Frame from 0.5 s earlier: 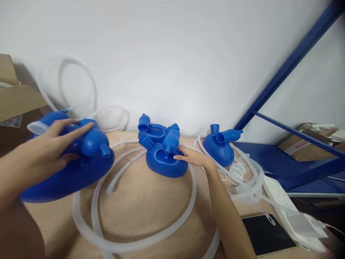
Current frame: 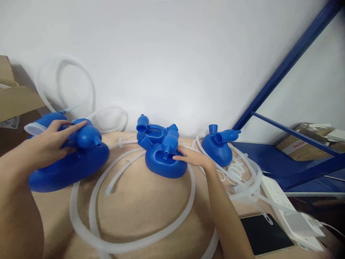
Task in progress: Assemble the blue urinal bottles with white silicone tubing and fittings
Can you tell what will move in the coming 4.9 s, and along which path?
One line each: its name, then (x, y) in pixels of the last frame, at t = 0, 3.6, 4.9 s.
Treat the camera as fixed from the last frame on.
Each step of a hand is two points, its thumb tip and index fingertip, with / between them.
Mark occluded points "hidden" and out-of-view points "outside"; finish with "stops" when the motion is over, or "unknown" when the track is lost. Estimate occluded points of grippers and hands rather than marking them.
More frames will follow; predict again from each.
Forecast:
blue urinal bottle: (70, 164) (142, 201) (148, 198)
white tube with cap fitting: (80, 66) (293, 151) outside
translucent white cap with strap: (34, 129) (124, 185) (133, 177)
blue urinal bottle: (165, 160) (164, 152) (164, 152)
left hand: (76, 142)/(82, 121) (142, 188)/(151, 170) (129, 192)/(144, 169)
right hand: (171, 157)/(169, 153) (218, 141)/(207, 140) (166, 186)/(159, 161)

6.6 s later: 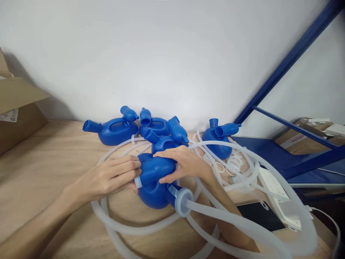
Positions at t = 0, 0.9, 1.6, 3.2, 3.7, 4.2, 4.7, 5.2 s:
white tube with cap fitting: (307, 230) (313, 235) (316, 235) hidden hidden (343, 242) (335, 221) (322, 214)
translucent white cap with strap: (137, 178) (136, 179) (114, 199) (226, 164) (238, 163) (243, 176) hidden hidden
left hand: (136, 181)/(143, 174) (138, 183)/(134, 179) (141, 179)/(137, 180) (252, 167)/(240, 167) (261, 157)/(247, 159) (167, 184)/(173, 158) (146, 183)/(154, 166) (137, 185)/(143, 166)

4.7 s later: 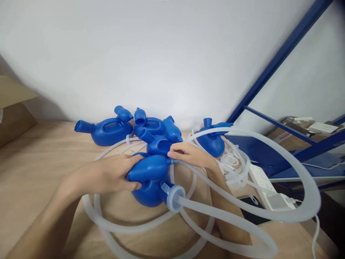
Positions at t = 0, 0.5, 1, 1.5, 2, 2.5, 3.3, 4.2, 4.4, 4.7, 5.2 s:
blue urinal bottle: (149, 186) (144, 187) (142, 188) (141, 188) (142, 189) (143, 189) (140, 188) (136, 186) (135, 185) (130, 180) (133, 177)
white tube with cap fitting: (310, 209) (300, 204) (310, 225) (306, 215) (310, 222) (290, 221) (247, 222) (259, 213) (259, 213) (260, 218) (269, 230)
left hand: (141, 182)/(149, 165) (131, 184)/(138, 166) (132, 185)/(134, 172) (134, 185)/(136, 174) (127, 185)/(139, 162) (144, 182)/(151, 152) (144, 182)/(151, 157) (142, 178)/(148, 148) (141, 173)/(145, 146) (139, 167)/(142, 143) (142, 163)/(144, 143)
right hand: (166, 154)/(178, 160) (162, 154)/(164, 158) (164, 161)/(169, 163) (169, 159)/(171, 161) (172, 157)/(161, 154) (154, 181)/(146, 153) (152, 176)/(166, 165) (147, 183)/(156, 174) (148, 179)/(152, 168) (150, 178)/(147, 171) (136, 191)/(141, 178)

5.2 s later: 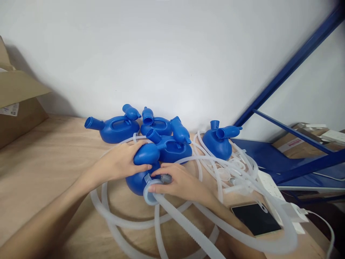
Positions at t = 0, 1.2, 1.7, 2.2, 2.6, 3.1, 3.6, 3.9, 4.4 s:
white tube with cap fitting: (286, 241) (259, 225) (253, 225) (268, 227) (261, 234) (257, 234) (272, 247) (282, 251) (282, 240)
right hand: (146, 191)/(149, 178) (153, 173)/(148, 173) (152, 173)/(146, 172) (152, 176)/(154, 176) (146, 210)/(140, 188) (147, 199)/(144, 191) (165, 191)/(151, 182) (161, 198)/(153, 181) (155, 195)/(147, 194)

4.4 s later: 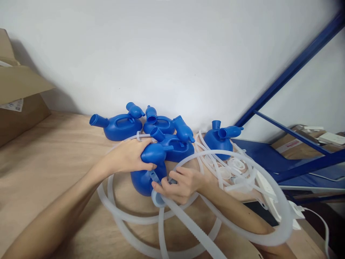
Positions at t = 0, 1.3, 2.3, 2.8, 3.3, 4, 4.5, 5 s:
blue urinal bottle: (148, 175) (150, 182) (157, 188) (158, 186) (156, 186) (143, 179) (142, 179) (147, 178)
white tube with cap fitting: (283, 232) (301, 193) (292, 181) (277, 148) (233, 169) (238, 180) stops
white silicone ring: hidden (159, 206) (186, 201) (187, 199) (187, 199) (175, 173) (178, 166) (179, 160)
left hand: (154, 164)/(159, 142) (136, 175)/(155, 151) (135, 193)/(167, 159) (141, 188)/(167, 158) (142, 187)/(167, 157) (142, 180)/(154, 145) (143, 182)/(153, 144) (149, 187)/(156, 142)
right hand: (161, 190)/(153, 189) (278, 136)/(237, 133) (266, 119)/(244, 136) (264, 115)/(249, 119) (251, 120)/(237, 119) (171, 175)/(177, 182) (176, 168)/(183, 172) (175, 162)/(182, 169)

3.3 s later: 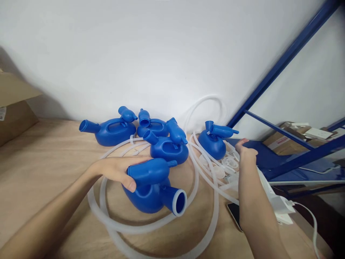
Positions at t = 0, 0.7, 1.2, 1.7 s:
blue urinal bottle: (148, 191) (134, 185) (134, 185) (139, 184)
white tube with cap fitting: (226, 169) (230, 180) stops
white silicone ring: (180, 203) (168, 177) (171, 169) (172, 163)
left hand: (132, 194)/(160, 161) (133, 187)/(147, 149) (135, 188)/(146, 148) (141, 194)/(149, 146)
right hand: (240, 120)/(228, 119) (163, 180)/(170, 186) (169, 171)/(176, 175) (168, 166)/(175, 172)

